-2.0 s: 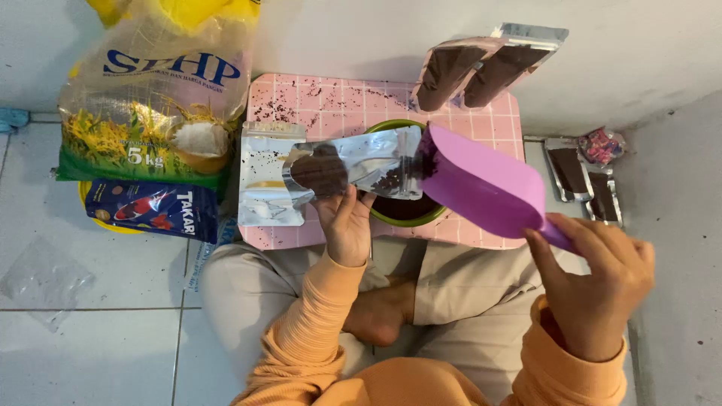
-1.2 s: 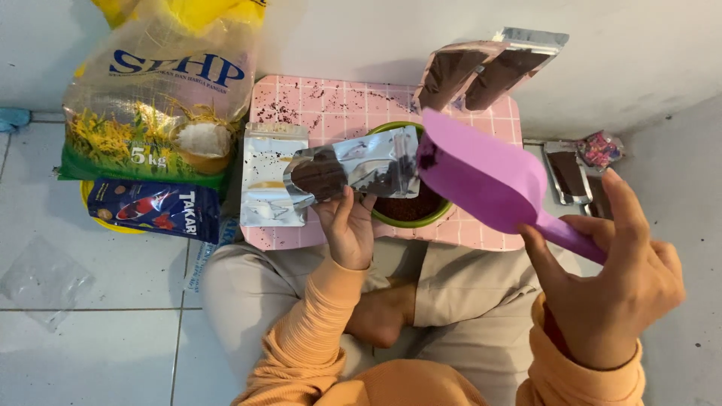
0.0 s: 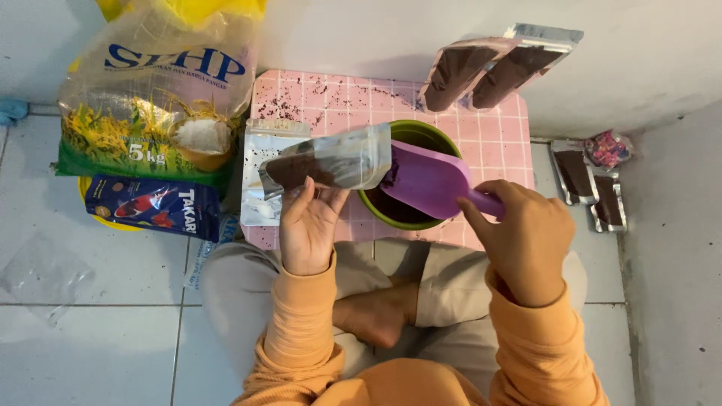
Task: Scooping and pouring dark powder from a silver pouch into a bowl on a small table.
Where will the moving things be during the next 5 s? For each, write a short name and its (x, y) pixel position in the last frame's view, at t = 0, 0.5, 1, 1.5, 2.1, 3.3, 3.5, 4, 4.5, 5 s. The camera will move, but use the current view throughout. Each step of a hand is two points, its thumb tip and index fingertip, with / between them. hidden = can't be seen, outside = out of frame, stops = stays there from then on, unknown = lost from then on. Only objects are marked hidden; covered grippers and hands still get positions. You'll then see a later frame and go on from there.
purple plastic scoop: (433, 183) (465, 172) (512, 183) (511, 194) (502, 185) (476, 183) (501, 179) (508, 182) stops
silver pouch with dark powder: (329, 162) (332, 159) (355, 166) (360, 172) (356, 170) (343, 162) (348, 161) (356, 165) stops
left hand: (309, 183)/(307, 177) (324, 185)/(317, 187) (352, 195)/(324, 176) (359, 201)/(330, 175) (353, 201)/(325, 176) (340, 194)/(336, 201) (343, 193)/(328, 177) (353, 196)/(337, 178) (359, 198)/(341, 176) (353, 196)/(333, 177)
right hand: (466, 203)/(483, 195) (499, 203)/(517, 201) (550, 225)/(572, 228) (558, 225)/(584, 227) (544, 221)/(626, 194) (522, 201)/(531, 209) (554, 208)/(565, 216) (557, 212)/(578, 218) (564, 218)/(668, 165) (563, 219)/(674, 160)

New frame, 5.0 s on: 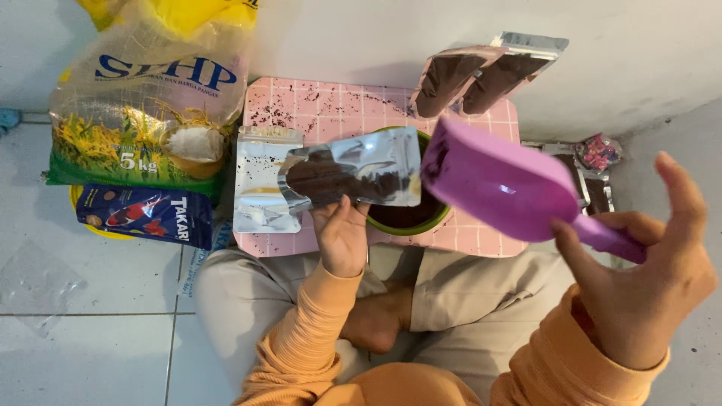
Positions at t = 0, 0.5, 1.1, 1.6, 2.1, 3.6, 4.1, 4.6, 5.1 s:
purple plastic scoop: (505, 184) (421, 194) (483, 176) (497, 180) (495, 186) (490, 189) (484, 231) stops
silver pouch with dark powder: (352, 171) (333, 164) (340, 168) (348, 170) (352, 173) (352, 172) (393, 166) (472, 158) (484, 134)
left hand: (348, 200)/(328, 181) (330, 195)/(322, 184) (338, 198)/(319, 180) (345, 201)/(322, 184) (348, 203)/(328, 182) (346, 204)/(335, 195) (384, 198)/(372, 187) (432, 179)/(446, 166) (448, 230)/(424, 175)
right hand: (555, 222)/(660, 164) (438, 204)/(482, 152) (526, 203)/(555, 183) (542, 217)/(564, 216) (536, 222)/(558, 218) (536, 210)/(556, 211) (443, 225)/(506, 121) (475, 178)/(506, 110) (543, 151)/(530, 99)

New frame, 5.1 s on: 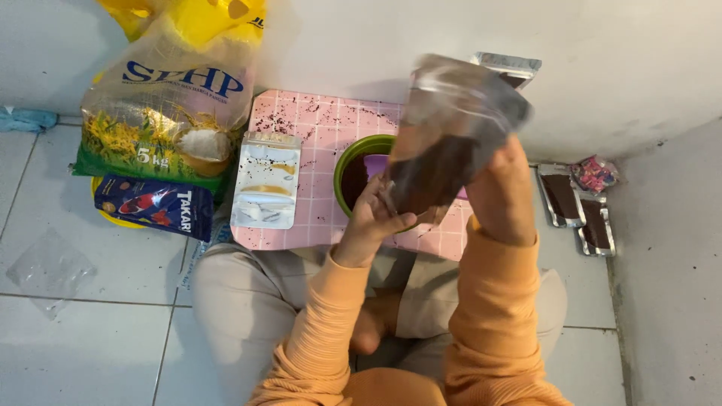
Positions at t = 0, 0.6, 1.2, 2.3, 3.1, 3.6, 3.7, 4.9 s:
silver pouch with dark powder: (449, 135) (452, 143) (433, 173) (453, 171) (412, 184) (448, 198) (440, 196) (439, 184)
left hand: (419, 224)/(401, 174) (429, 209)/(401, 164) (388, 216)/(398, 202) (418, 237)/(395, 195) (369, 219)/(375, 204) (392, 224)/(402, 217) (379, 221)/(390, 212) (403, 231)/(393, 195)
right hand: (496, 148)/(487, 104) (438, 195)/(437, 169) (437, 221)/(432, 210) (412, 231)/(437, 241) (422, 233)/(463, 190) (420, 248)/(427, 214) (431, 243)/(429, 209) (446, 241)/(438, 224)

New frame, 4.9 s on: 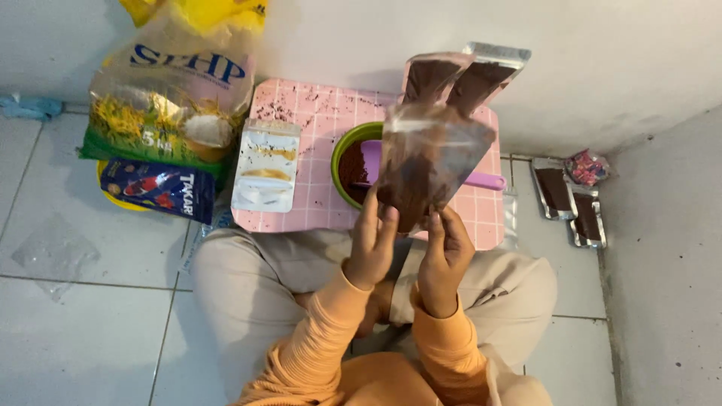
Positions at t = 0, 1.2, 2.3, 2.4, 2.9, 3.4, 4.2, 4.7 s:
purple plastic scoop: (384, 161) (384, 161) (384, 161) (384, 161) (384, 161) (396, 168) (414, 164) (449, 165)
silver pouch with dark powder: (431, 161) (395, 199) (332, 155) (332, 151) (327, 158) (323, 154) (320, 156) (333, 153)
left hand: (397, 206)/(387, 172) (335, 220)/(356, 222) (292, 139)/(311, 135) (294, 152)/(314, 159) (285, 148)/(326, 136) (281, 140)/(310, 136) (294, 156)/(309, 140) (317, 159)/(319, 137)
right hand: (438, 216)/(431, 201) (393, 207)/(433, 179) (403, 208)/(395, 216) (404, 209)/(400, 219) (405, 219)/(406, 235) (427, 185)/(452, 179) (450, 182)/(476, 188) (482, 229)/(501, 226)

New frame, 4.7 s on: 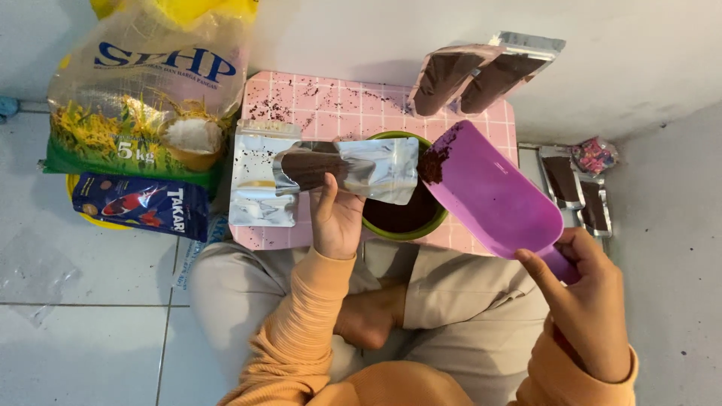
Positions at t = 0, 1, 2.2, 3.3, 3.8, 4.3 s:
purple plastic scoop: (496, 194) (504, 194) (500, 194) (432, 190) (446, 188) (503, 188)
silver pouch with dark powder: (347, 168) (368, 163) (367, 164) (308, 169) (325, 163) (355, 171)
left hand: (330, 176)/(330, 149) (353, 179)/(349, 155) (348, 179)/(342, 158) (290, 184)/(277, 158) (311, 177)/(304, 159) (338, 188)/(335, 189)
right hand: (522, 256)/(542, 251) (525, 258)/(560, 245) (525, 249)/(563, 249) (459, 222)/(486, 210) (469, 228)/(491, 222) (545, 234)/(554, 247)

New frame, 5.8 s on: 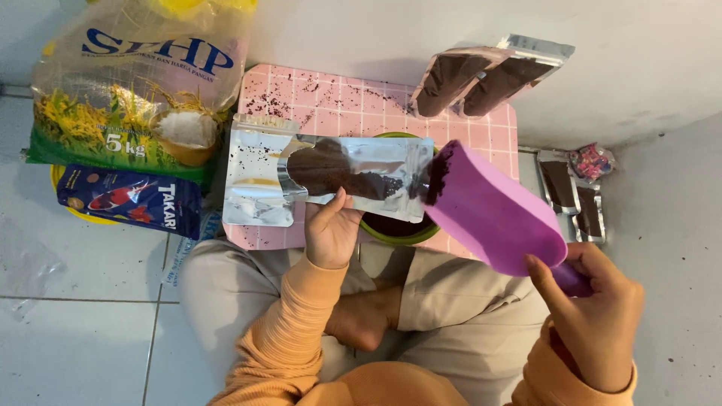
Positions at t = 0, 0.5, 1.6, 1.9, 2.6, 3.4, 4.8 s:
purple plastic scoop: (499, 212) (502, 209) (490, 208) (492, 200) (480, 200) (424, 189) (494, 207)
silver pouch with dark powder: (357, 174) (360, 174) (360, 173) (357, 174) (352, 174) (325, 166) (355, 174)
left hand: (345, 195)/(334, 184) (346, 196)/(333, 176) (346, 194)/(337, 183) (343, 192)/(337, 174) (337, 190)/(335, 172) (306, 177)/(302, 159) (340, 189)/(334, 171)
right hand: (528, 260)/(549, 268) (539, 260)/(561, 266) (525, 258)/(551, 259) (518, 250)/(548, 255) (499, 248)/(531, 256) (446, 196)/(467, 206) (547, 240)/(556, 260)

